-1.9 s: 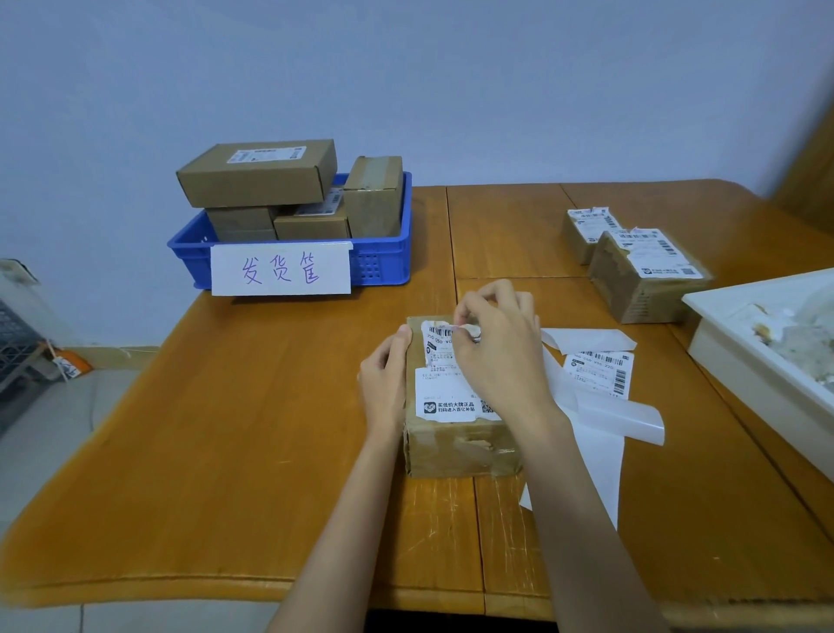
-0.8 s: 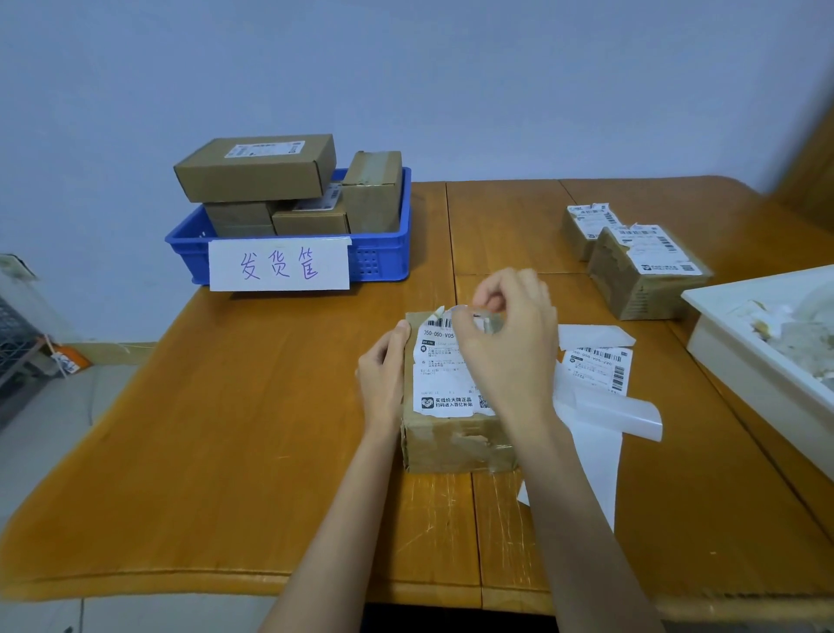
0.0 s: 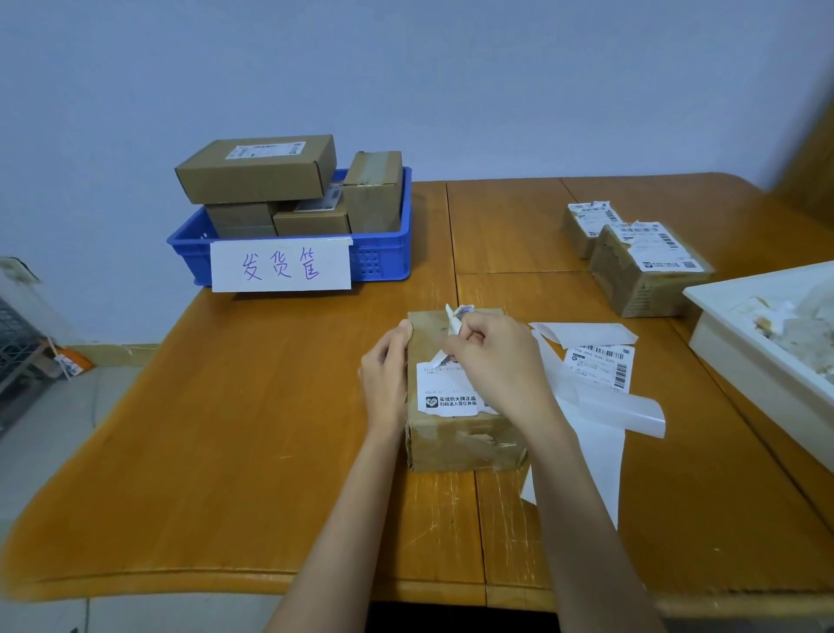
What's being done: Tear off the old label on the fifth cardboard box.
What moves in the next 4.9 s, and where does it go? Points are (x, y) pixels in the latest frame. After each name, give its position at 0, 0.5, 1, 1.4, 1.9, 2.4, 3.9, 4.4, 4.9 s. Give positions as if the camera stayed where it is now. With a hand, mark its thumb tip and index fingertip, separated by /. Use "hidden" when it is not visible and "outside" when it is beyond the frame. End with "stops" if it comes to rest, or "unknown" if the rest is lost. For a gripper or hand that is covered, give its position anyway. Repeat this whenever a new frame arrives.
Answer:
left hand: (406, 322)/(417, 356) (408, 322)/(429, 352) (408, 322)/(432, 350) (407, 322)/(431, 350) (407, 321)/(427, 353) (407, 322)/(427, 351) stops
right hand: (449, 337)/(467, 359) (451, 330)/(462, 355) (510, 309)/(502, 315) (486, 330)/(489, 306) (469, 327)/(459, 328) (449, 329)/(448, 300) (469, 330)/(472, 348) (458, 324)/(475, 345) (442, 334)/(473, 333)

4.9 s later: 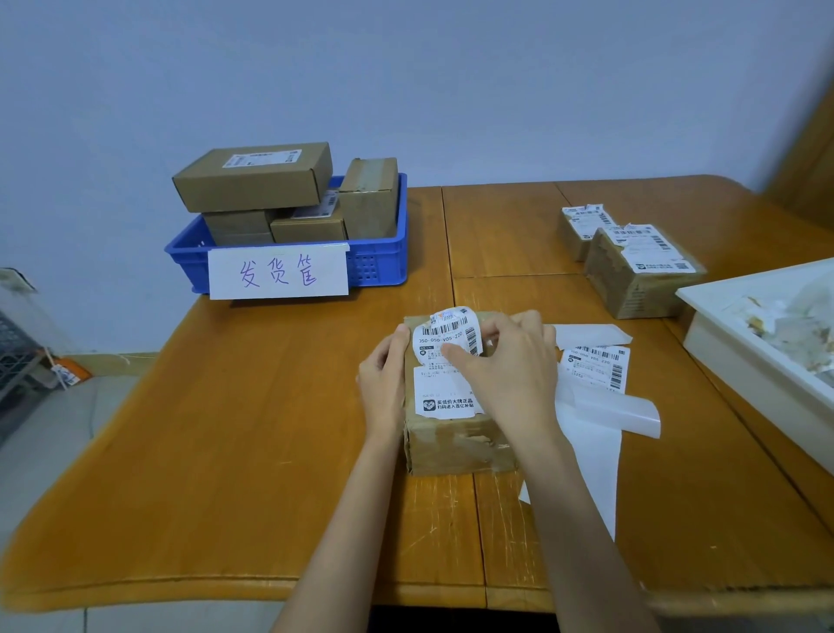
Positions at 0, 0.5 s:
right hand: (439, 338)/(470, 336) (456, 333)/(462, 338)

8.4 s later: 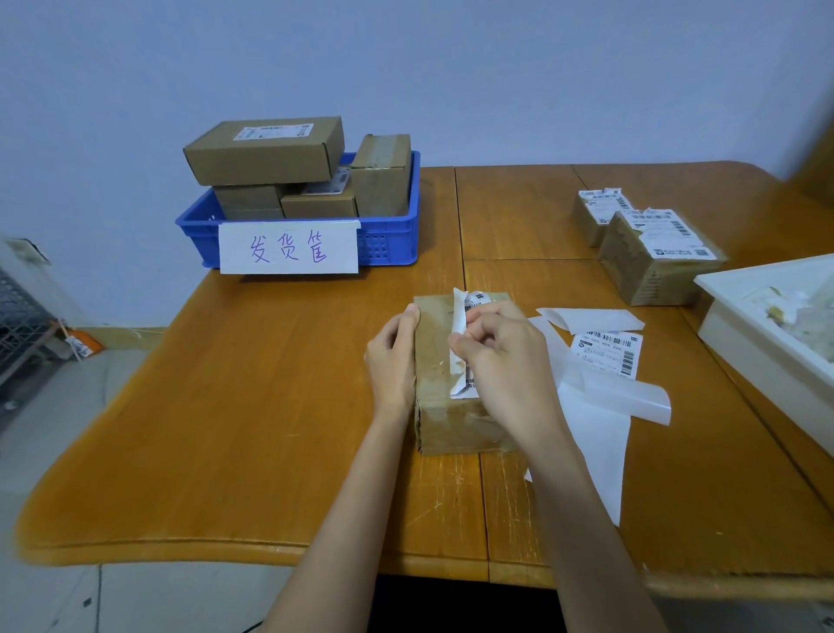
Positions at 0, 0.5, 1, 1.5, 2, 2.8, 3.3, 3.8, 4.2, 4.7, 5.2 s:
crumpled white shipping label: (463, 350) (467, 349) (464, 340) (462, 335) (465, 340) (469, 340) (464, 334) stops
right hand: (453, 334)/(464, 359) (460, 319)/(478, 316) (452, 363)/(456, 380) (466, 333)/(465, 353) (471, 376)/(477, 381) (484, 403)/(487, 376) (491, 355)/(489, 359) (508, 360)/(497, 348) (505, 349)/(493, 347) (511, 345)/(503, 347) (498, 333)/(489, 351)

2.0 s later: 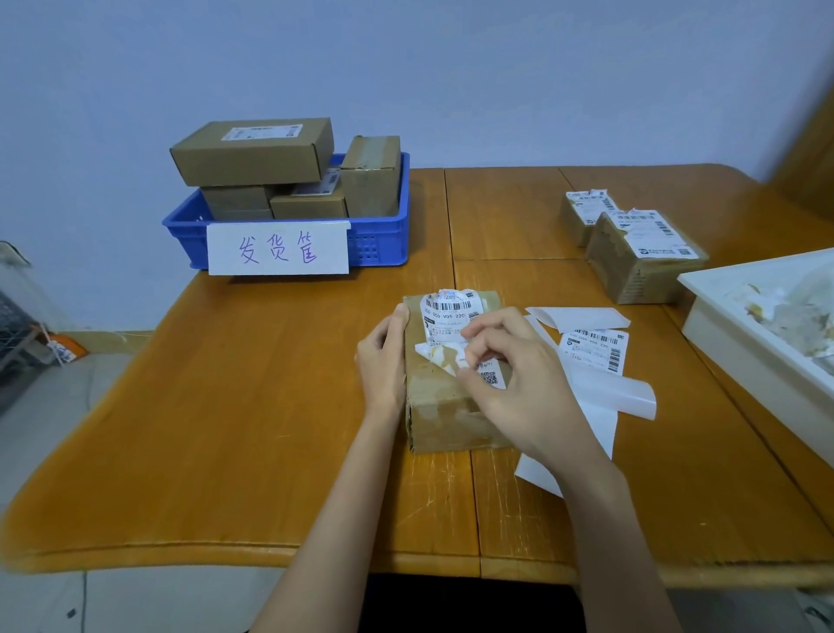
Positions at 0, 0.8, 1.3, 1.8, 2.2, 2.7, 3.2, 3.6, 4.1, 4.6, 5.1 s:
left hand: (403, 306)/(421, 341) (404, 305)/(416, 341) (399, 306)/(414, 338) (403, 304)/(417, 336) (404, 307)/(417, 339) (403, 306)/(411, 344) (403, 306)/(423, 339) (405, 304)/(430, 328) (404, 303)/(430, 328) (404, 303)/(430, 316) (405, 300)/(424, 334)
right hand: (461, 374)/(467, 379) (474, 400)/(477, 373) (481, 353)/(479, 357) (497, 358)/(486, 346) (494, 347)/(483, 345) (500, 343)/(492, 345) (488, 331)/(479, 349) (485, 330)/(475, 351) (455, 316)/(463, 322) (467, 311)/(471, 321) (409, 383)/(444, 327)

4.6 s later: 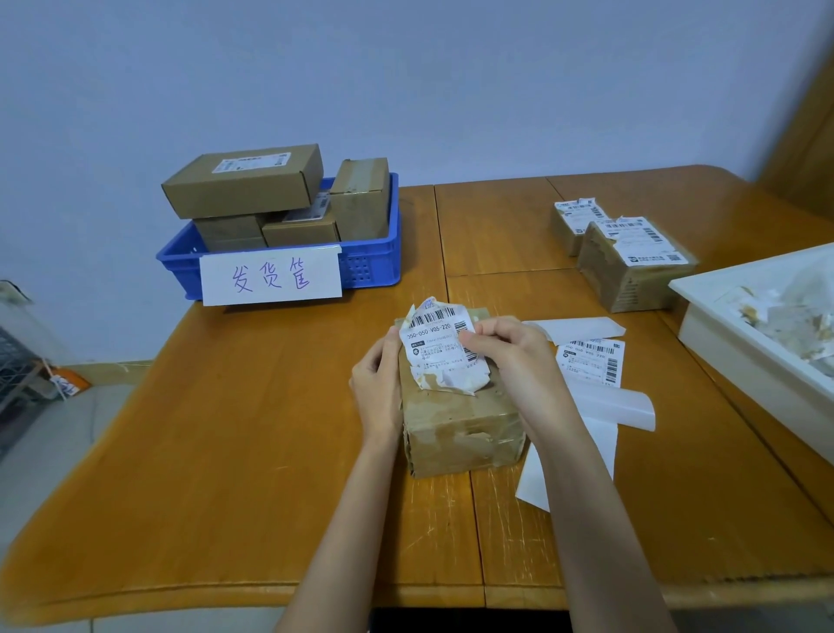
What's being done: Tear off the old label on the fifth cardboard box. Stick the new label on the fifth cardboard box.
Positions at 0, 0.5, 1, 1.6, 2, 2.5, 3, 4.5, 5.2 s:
crumpled white shipping label: (443, 348) (440, 349) (444, 342) (458, 336) (452, 344) (459, 336) (457, 348) (500, 295) outside
left hand: (396, 326)/(422, 338) (396, 323)/(417, 356) (398, 326)/(425, 344) (397, 325)/(416, 358) (396, 327)/(422, 348) (396, 327)/(415, 359) (397, 327)/(421, 352) (425, 267)/(421, 253) (822, 373)/(829, 425)
right hand: (458, 332)/(462, 342) (402, 409)/(434, 351) (455, 341)/(465, 355) (458, 341)/(472, 343) (427, 371)/(459, 363) (460, 351)/(465, 337) (490, 333)/(491, 336) (518, 315)/(526, 308) outside

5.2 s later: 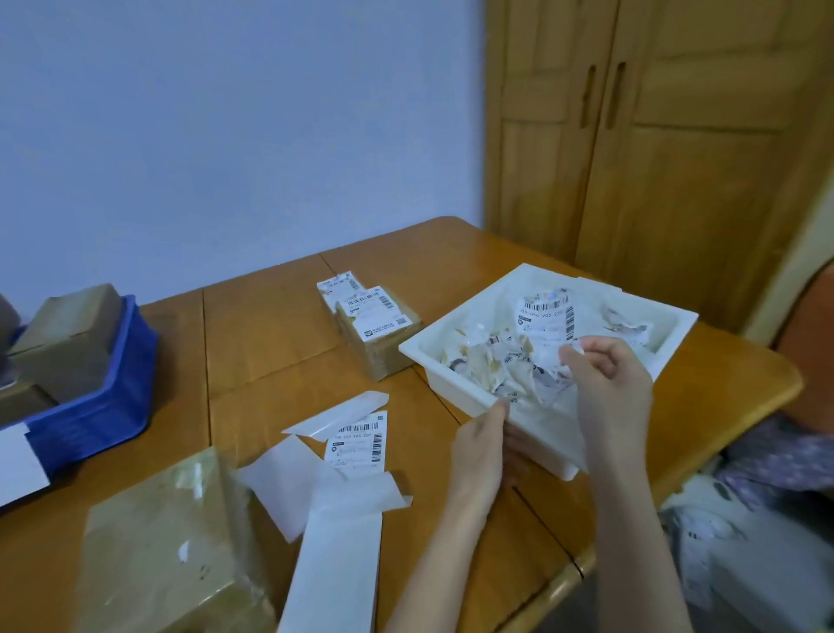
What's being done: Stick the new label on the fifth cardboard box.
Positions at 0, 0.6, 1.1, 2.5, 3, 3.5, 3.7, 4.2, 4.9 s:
crumpled white shipping label: (547, 329) (533, 350) stops
smooth white shipping label with backing: hidden hidden hidden (364, 458) (357, 451) (365, 426) (374, 423) (375, 429) (370, 430)
left hand: (502, 398)/(522, 438) (502, 404)/(522, 432) (503, 400)/(526, 438) (353, 480)/(338, 455) (352, 458)/(319, 428) (345, 451)/(330, 427) (352, 462)/(332, 445) (351, 461)/(357, 467) (348, 459)/(355, 460)
right hand: (567, 342)/(574, 343) (551, 374)/(574, 342) (548, 382)/(572, 351) (362, 464)/(382, 421) (364, 449)/(365, 432) (385, 433)/(409, 403) (395, 422)/(409, 416) (365, 441)/(374, 418) (346, 450)/(350, 445)

